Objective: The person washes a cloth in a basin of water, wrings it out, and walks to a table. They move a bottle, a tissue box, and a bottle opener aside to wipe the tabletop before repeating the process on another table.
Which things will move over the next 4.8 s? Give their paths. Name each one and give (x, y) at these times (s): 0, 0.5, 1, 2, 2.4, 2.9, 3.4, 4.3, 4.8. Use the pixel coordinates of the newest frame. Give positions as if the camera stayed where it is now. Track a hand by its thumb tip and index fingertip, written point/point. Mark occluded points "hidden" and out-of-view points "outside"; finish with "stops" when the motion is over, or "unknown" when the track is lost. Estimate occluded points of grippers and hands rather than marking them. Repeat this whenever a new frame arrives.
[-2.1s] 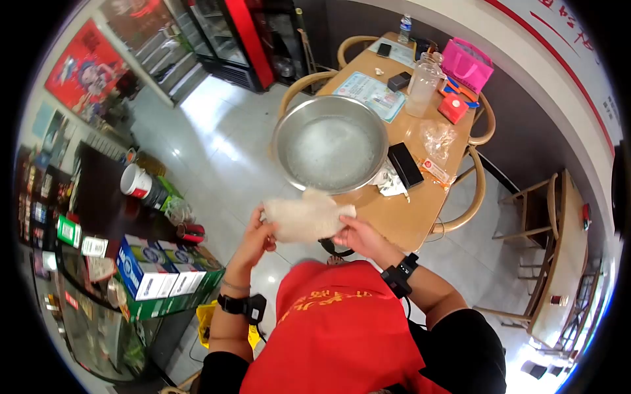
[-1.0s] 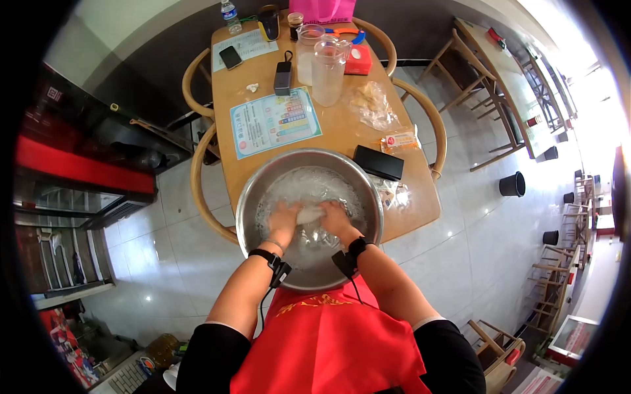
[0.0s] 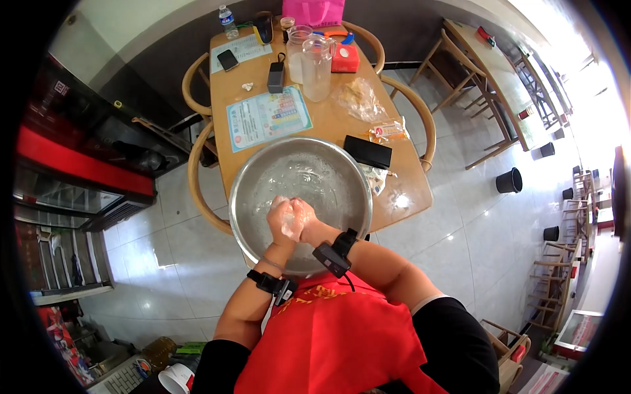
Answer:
white cloth: (292, 209) (308, 202) (305, 206) (304, 216) (303, 213) (305, 218) (304, 225) (296, 204) (295, 204)
left hand: (298, 199)/(291, 209) (304, 219)/(299, 202) (308, 210)/(307, 200) (297, 207)/(288, 215) (298, 223)/(291, 209) (286, 240)/(286, 231) (290, 241)/(290, 214) (318, 207)/(304, 211) (294, 190)/(293, 198)
right hand: (278, 212)/(279, 213) (319, 209)/(316, 191) (306, 182)/(292, 191) (304, 205)/(306, 200) (320, 211)/(324, 200) (333, 225)/(324, 220) (321, 230)/(310, 208) (286, 186)/(278, 193) (301, 202)/(301, 203)

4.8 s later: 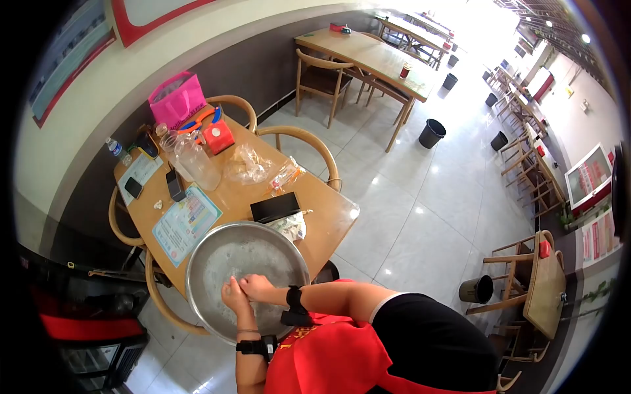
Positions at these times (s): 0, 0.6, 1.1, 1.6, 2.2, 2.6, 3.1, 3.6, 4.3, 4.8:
white cloth: (240, 286) (254, 283) (243, 294) (239, 292) (248, 290) (253, 289) (237, 274) (256, 285) (266, 299) (237, 299)
left hand: (232, 276)/(235, 282) (251, 288)/(245, 282) (257, 286)/(245, 295) (229, 280)/(233, 287) (261, 300)/(247, 286) (249, 288)/(240, 285) (232, 299)/(227, 296) (261, 309)/(259, 302) (259, 314)/(257, 311) (235, 306)/(231, 308)
right hand: (242, 282)/(244, 282) (262, 276)/(261, 266) (227, 275)/(228, 285) (233, 283)/(240, 283) (251, 288)/(246, 277) (249, 273)/(246, 263) (255, 278)/(254, 273) (276, 291)/(271, 283) (280, 285)/(276, 281) (247, 300)/(244, 295)

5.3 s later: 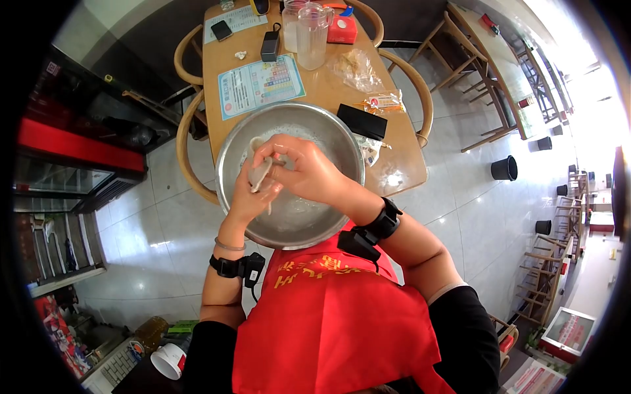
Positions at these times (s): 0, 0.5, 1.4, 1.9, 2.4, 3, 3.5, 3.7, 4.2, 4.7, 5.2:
white cloth: (260, 169) (263, 164) (288, 200) (278, 188) (279, 196) (291, 195) (347, 223) (402, 248) (505, 257) (550, 251) (569, 207)
left hand: (283, 185)/(270, 152) (256, 164)/(253, 142) (272, 197)/(289, 186) (280, 190)/(281, 180) (282, 197)/(282, 194) (286, 205)/(287, 186) (309, 223)/(291, 191) (345, 245)/(335, 215) (436, 231)/(432, 218) (548, 210)/(549, 203) (568, 209)/(567, 205)
right hand: (271, 171)/(262, 163) (293, 178)/(289, 172) (283, 209)/(281, 211) (280, 205)/(283, 201) (281, 189)/(278, 181) (306, 190)/(308, 186) (360, 222)/(358, 209) (410, 254)/(410, 238) (502, 263)/(508, 255) (552, 251)/(550, 249) (572, 212)/(571, 211)

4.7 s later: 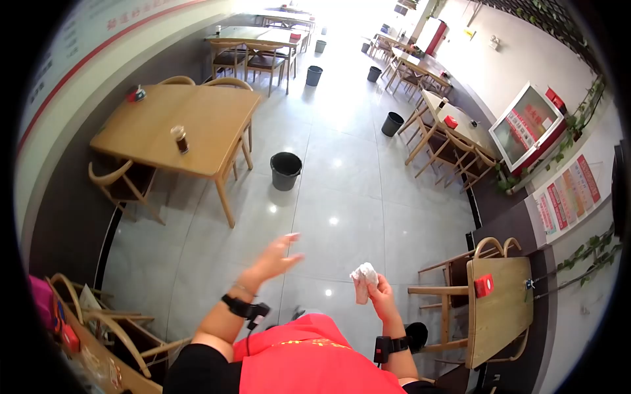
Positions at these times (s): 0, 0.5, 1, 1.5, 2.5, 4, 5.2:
white cloth: (363, 279) (345, 144) (367, 82) (357, 64) (353, 36) (308, 13) (293, 17)
left hand: (283, 256)/(279, 238) (346, 150)/(343, 145) (354, 79)/(355, 78) (355, 64)/(353, 67) (349, 31)/(350, 31) (286, 25)/(282, 26) (267, 20)/(267, 22)
right hand: (366, 277)/(364, 269) (359, 139)/(358, 137) (367, 78)/(363, 80) (367, 60)/(359, 62) (357, 36)/(352, 36) (308, 11)/(306, 12) (293, 18)/(294, 17)

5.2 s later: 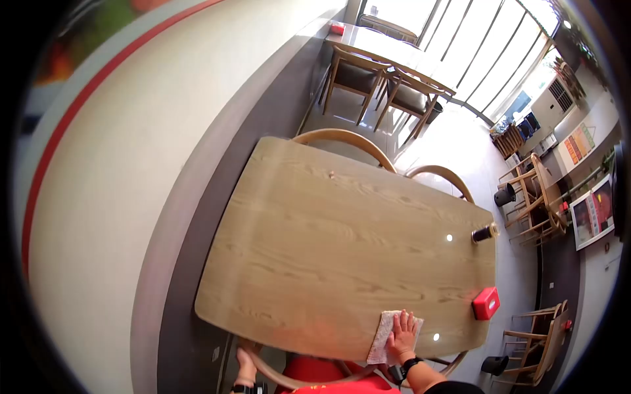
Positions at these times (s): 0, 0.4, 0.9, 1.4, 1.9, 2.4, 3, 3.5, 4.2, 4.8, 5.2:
white cloth: (392, 337) (316, 242) (331, 169) (252, 304) (287, 150) (227, 318) (412, 198) (321, 171) (298, 322) (416, 198) (350, 280)
left hand: (237, 335)/(242, 326) (221, 338)/(230, 331) (220, 340)/(228, 337) (220, 335)/(228, 331) (224, 342)/(230, 339) (225, 340)/(230, 340) (218, 336)/(226, 333) (216, 335)/(225, 330) (218, 334)/(222, 333) (212, 337)/(214, 342) (214, 332)/(219, 333)
right hand: (387, 329)/(395, 311) (304, 233)/(302, 212) (311, 156)/(325, 146) (250, 303)/(232, 292) (269, 142)/(273, 130) (222, 328)/(209, 312) (404, 182)/(411, 176) (304, 169)/(309, 157) (303, 323)/(287, 317) (408, 184)/(416, 178) (339, 287)/(342, 268)

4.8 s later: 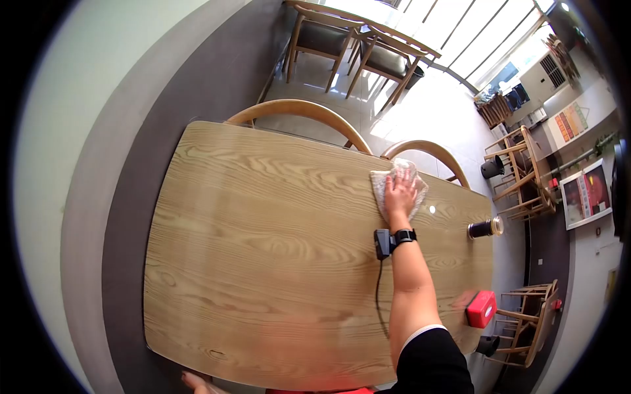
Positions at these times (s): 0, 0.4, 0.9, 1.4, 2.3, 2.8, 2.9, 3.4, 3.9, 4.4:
white cloth: (398, 190) (313, 308) (330, 370) (330, 370) (330, 370) (330, 370) (330, 370) (330, 370) (334, 366) (350, 197)
dark condiment bottle: (484, 229) (484, 229) (484, 229) (490, 229) (342, 328) (147, 318) (142, 317) (146, 307) (145, 300) (145, 300)
red tissue box: (481, 308) (481, 308) (481, 308) (481, 308) (482, 306) (300, 287) (223, 282) (156, 268) (161, 266) (161, 266)
left hand: (182, 363)/(187, 365) (181, 360)/(188, 358) (176, 369)/(178, 369) (336, 334)/(339, 329) (364, 334)/(352, 316) (160, 315)/(139, 308) (154, 313)/(134, 307) (159, 307)/(141, 298) (173, 332)/(150, 328) (208, 386)/(212, 379)
right hand: (387, 175)/(398, 165) (297, 325)/(298, 304) (437, 311)/(457, 294) (490, 227)/(501, 220) (469, 320)/(490, 307) (321, 311)/(318, 305) (249, 305)/(236, 298) (183, 286)/(163, 279) (324, 381)/(312, 368) (327, 204)/(342, 184)

